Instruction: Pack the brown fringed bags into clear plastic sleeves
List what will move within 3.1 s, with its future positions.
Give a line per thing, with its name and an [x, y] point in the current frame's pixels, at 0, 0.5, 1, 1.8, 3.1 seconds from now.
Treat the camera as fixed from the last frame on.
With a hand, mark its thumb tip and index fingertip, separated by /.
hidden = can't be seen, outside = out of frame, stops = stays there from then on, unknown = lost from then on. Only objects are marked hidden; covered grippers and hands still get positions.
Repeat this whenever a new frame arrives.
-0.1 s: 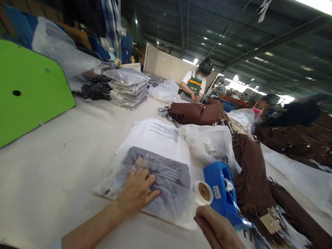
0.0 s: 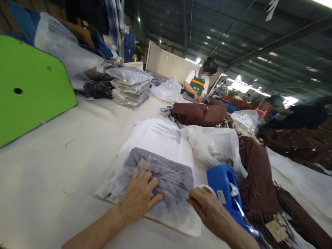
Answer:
dark bag in clear plastic sleeve: [155, 188] [153, 187] [153, 187] [152, 182] [152, 182]
piece of clear tape: hidden [202, 182] [186, 194] [177, 194] [178, 198]
left hand: [160, 194]/[155, 185] [158, 194]/[156, 184] [161, 195]/[155, 186] [178, 203]/[181, 191] [171, 200]/[175, 202]
right hand: [189, 200]/[191, 207] [201, 180]/[201, 188] [191, 196]/[190, 199] [181, 193]/[181, 196] [180, 198]/[186, 206]

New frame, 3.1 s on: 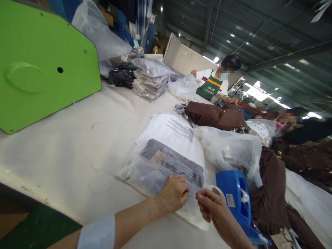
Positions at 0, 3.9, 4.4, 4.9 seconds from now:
piece of clear tape: hidden [275, 247] [214, 210] [158, 175]
right hand: [198, 193]/[201, 202] outside unknown

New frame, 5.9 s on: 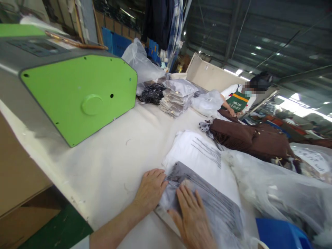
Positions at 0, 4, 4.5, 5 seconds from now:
dark bag in clear plastic sleeve: [200, 204] [131, 130] stops
brown fringed bag: hidden outside outside [243, 235]
left hand: [165, 182]/[167, 178] outside outside [178, 176]/[182, 176]

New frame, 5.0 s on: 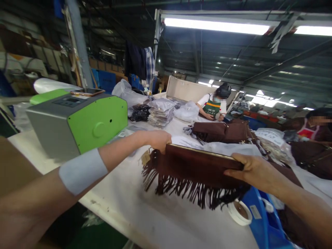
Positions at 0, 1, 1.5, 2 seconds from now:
brown fringed bag: [197, 172] [179, 193] [184, 206] [173, 210]
left hand: [163, 153]/[164, 153] [185, 211]/[197, 201] [175, 219]/[200, 213] [195, 241]/[196, 224]
right hand: [227, 168]/[236, 167] outside/[233, 230] [203, 217]/[204, 215] [208, 218]/[201, 205]

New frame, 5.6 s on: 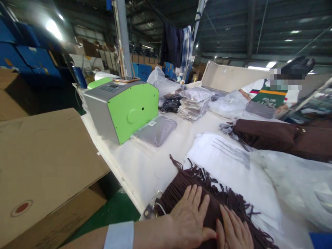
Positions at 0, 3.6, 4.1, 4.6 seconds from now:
brown fringed bag: [202, 211] [209, 198] stops

